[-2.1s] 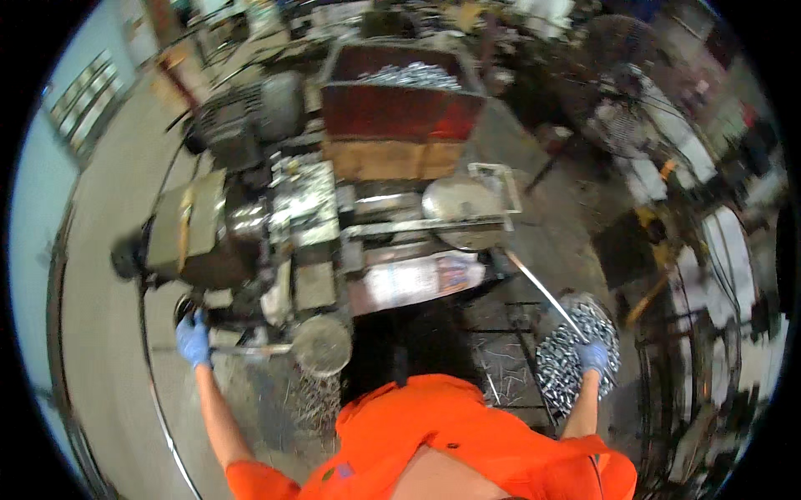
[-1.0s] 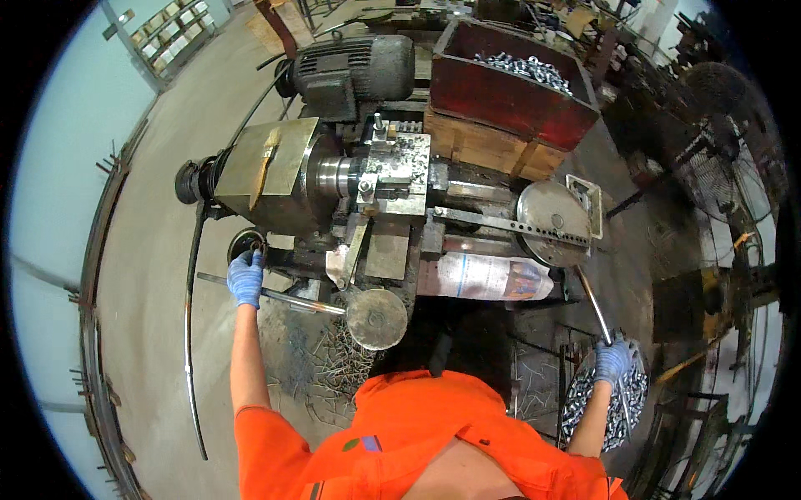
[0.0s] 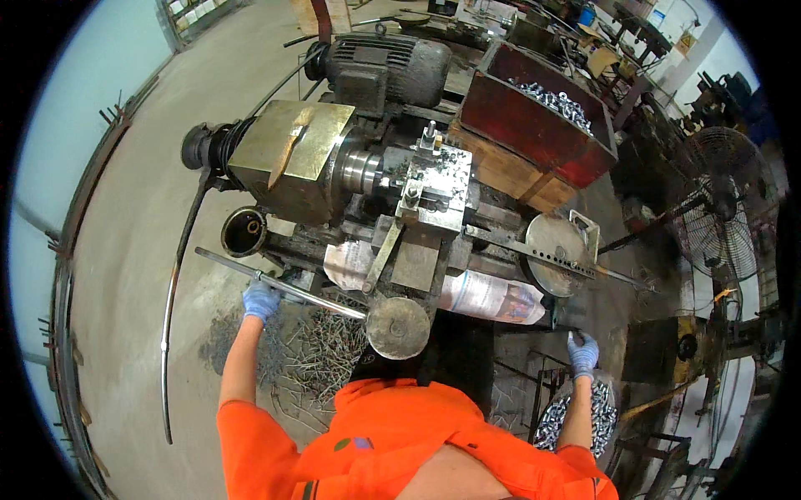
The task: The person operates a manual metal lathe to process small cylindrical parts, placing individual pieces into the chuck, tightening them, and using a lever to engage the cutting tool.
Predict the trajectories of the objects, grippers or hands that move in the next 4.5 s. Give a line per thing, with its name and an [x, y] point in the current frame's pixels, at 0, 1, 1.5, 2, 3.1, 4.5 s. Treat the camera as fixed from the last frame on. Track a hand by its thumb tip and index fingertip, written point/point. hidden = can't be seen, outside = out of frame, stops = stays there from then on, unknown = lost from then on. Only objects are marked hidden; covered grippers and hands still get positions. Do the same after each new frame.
long curved chuck lever: [171, 294] [176, 282] [200, 280] [197, 291] hidden hidden
wooden-handled brush: [289, 147] [289, 147] [289, 147] [289, 147] [234, 159] [276, 152]
small cylindrical metal part: [383, 180] [383, 180] [372, 175] [456, 139] hidden hidden
left hand: [277, 285]/[270, 283] [198, 266]/[194, 260] [204, 318]/[197, 330] [211, 314]/[190, 301] [230, 175]/[226, 165] [250, 177]/[236, 155]
right hand: [571, 334]/[581, 334] [437, 200]/[451, 187] [361, 200]/[378, 186] [437, 146]/[459, 140] [509, 316]/[517, 308] [551, 351]/[557, 352]

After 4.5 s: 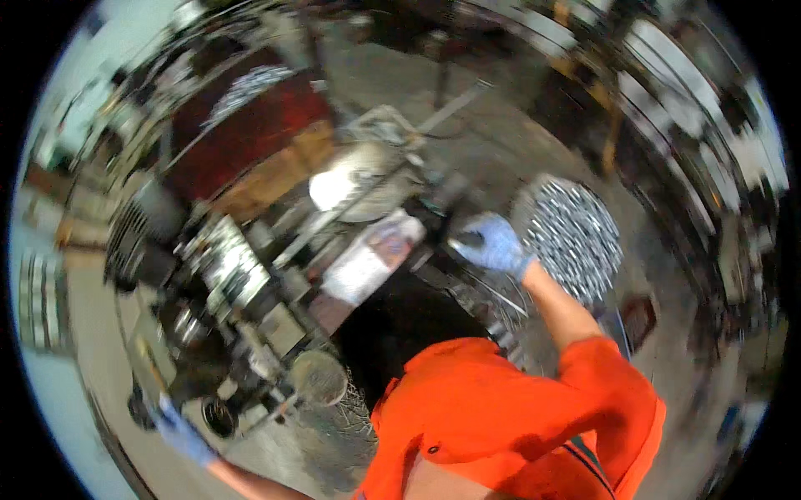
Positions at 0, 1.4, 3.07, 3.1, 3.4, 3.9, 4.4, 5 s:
long curved chuck lever: hidden [196, 459] [220, 493] [219, 494] outside outside outside outside
small cylindrical metal part: hidden [532, 229] [198, 316] stops
left hand: [163, 398]/[147, 394] [243, 389]/[244, 388] [252, 482]/[251, 484] [250, 481]/[249, 484] [274, 495]/outside outside [246, 497]/[243, 498] [271, 423]/[268, 423]
right hand: [455, 244]/[465, 235] [529, 226]/[545, 224] [195, 326]/[206, 298] [192, 322]/[205, 295] [178, 321]/[199, 301] [183, 317]/[198, 298] [208, 263]/[213, 253] [433, 126]/[436, 116]

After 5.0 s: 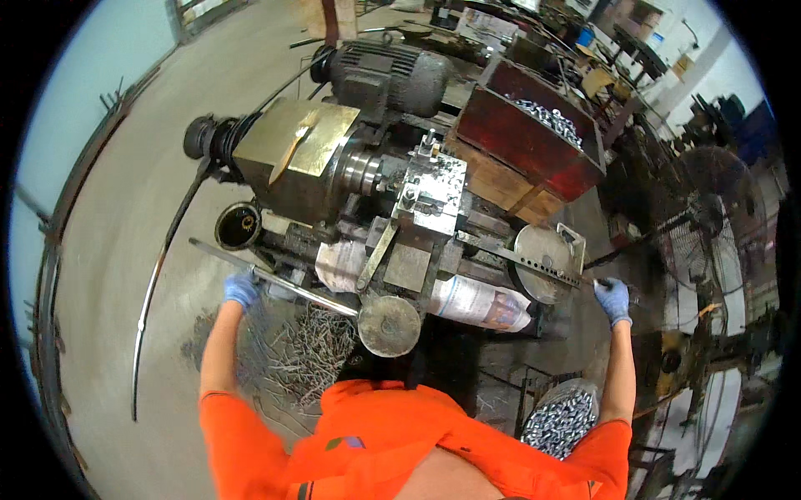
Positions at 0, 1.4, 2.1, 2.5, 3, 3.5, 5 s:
steel feed lever on linked disc: [613, 291] [581, 358] [580, 358] stops
left hand: [257, 283]/[254, 279] [257, 230]/[250, 231] stops
right hand: [595, 283]/[601, 281] [586, 413]/[595, 419] [586, 417]/[593, 419] [585, 417]/[591, 421] [582, 418]/[589, 421] [580, 420]/[588, 423] [577, 423]/[585, 429]

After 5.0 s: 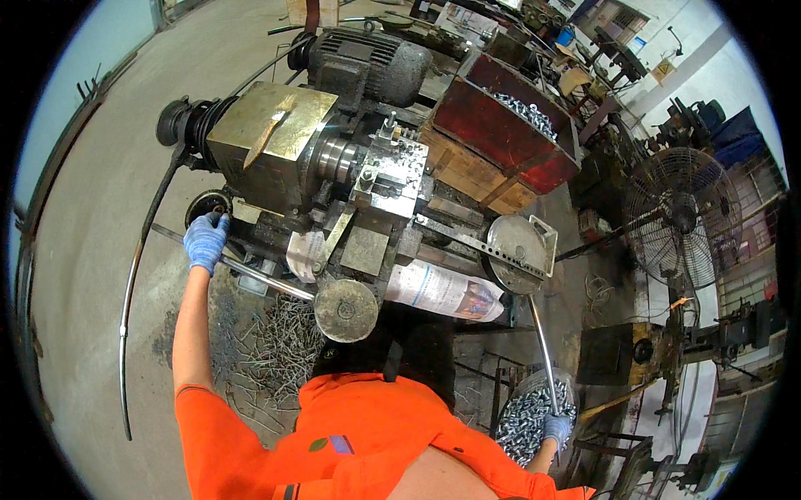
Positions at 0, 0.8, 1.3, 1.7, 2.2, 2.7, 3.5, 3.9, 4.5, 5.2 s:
long curved chuck lever: [130, 285] [130, 285] [130, 285] [130, 285] [130, 285] [130, 285] [135, 264] [161, 265] [149, 302] [149, 302]
steel feed lever on linked disc: [546, 352] [542, 358] [555, 340] [577, 281] [587, 298] stops
wooden-handled brush: [269, 131] [269, 131] [269, 131] [269, 131] [269, 131] [269, 131] [269, 131] [269, 131] [269, 131] [332, 170]
small cylindrical metal part: hidden hidden hidden [347, 171] [347, 171] [347, 171] [338, 164] [340, 166] [508, 112] hidden
left hand: [226, 216]/[219, 219] [223, 216]/[216, 217] [218, 220]/[211, 220] [231, 216]/[223, 219] [232, 273]/[224, 273] [249, 284]/[243, 283] [130, 267]/[135, 281] [170, 285]/[160, 298] [185, 220]/[165, 200] [333, 177]/[333, 167]
right hand: [550, 414]/[559, 420] [542, 417]/[552, 422] [555, 355]/[562, 357] [574, 283]/[587, 278] [514, 343]/[526, 342] [506, 346]/[515, 346] [323, 181]/[352, 167] [321, 181]/[348, 172] [487, 108]/[505, 104] [509, 276]/[517, 271]

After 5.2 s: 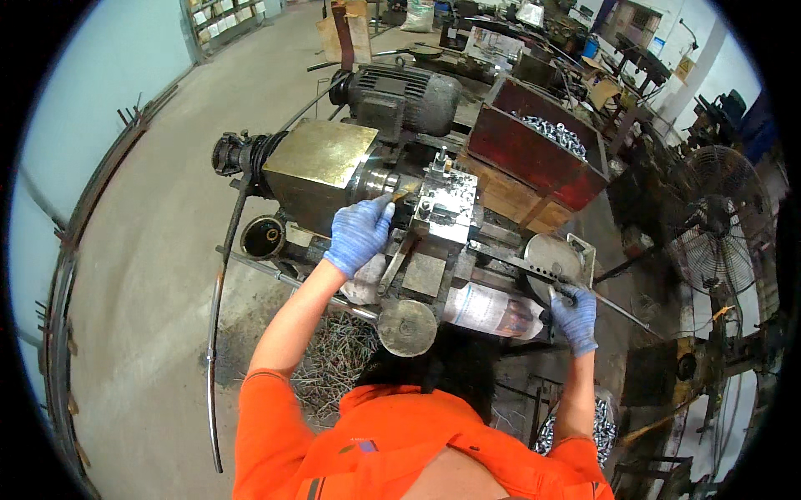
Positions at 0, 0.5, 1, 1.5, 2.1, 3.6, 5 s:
long curved chuck lever: [215, 319] [215, 319] [215, 319] [215, 319] [215, 319] [206, 290] [192, 293]
wooden-handled brush: [390, 200] [353, 178] [320, 159] stops
small cylindrical metal part: hidden hidden hidden [563, 412] [556, 408] [391, 183] [396, 193]
left hand: [392, 207]/[391, 197] [345, 192]/[343, 187] [269, 189]/[262, 176] [317, 265]/[310, 269] [317, 271]/[307, 279] [226, 310]/[216, 318] [185, 335]/[178, 334]
right hand: [552, 293]/[559, 287] [561, 308]/[568, 303] [602, 369]/[604, 379] [562, 409]/[570, 415] [559, 405]/[566, 417] [377, 186]/[404, 184] [531, 209]/[534, 213]

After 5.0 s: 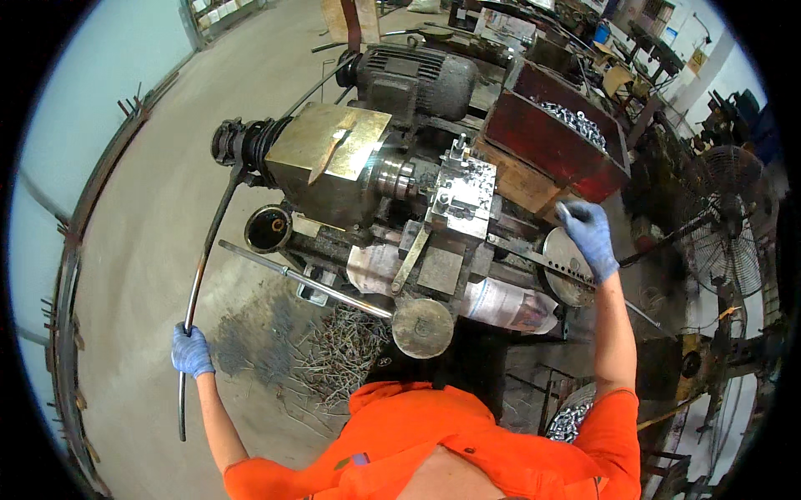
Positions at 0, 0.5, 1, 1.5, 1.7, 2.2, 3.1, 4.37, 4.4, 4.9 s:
steel feed lever on linked disc: [636, 311] [640, 314] [631, 308] [625, 330] [609, 350] [604, 357] [601, 358] stops
left hand: [192, 328]/[185, 327] [316, 293]/[307, 292] [276, 280]/[270, 274] [273, 232]/[266, 230] [292, 233]/[282, 238] stops
right hand: [559, 209]/[561, 212] [607, 296]/[605, 299] [626, 311]/[635, 303] [618, 331]/[627, 332] [614, 376]/[622, 380] [609, 413]/[617, 416] [606, 414]/[614, 418] [603, 416]/[610, 422] stops

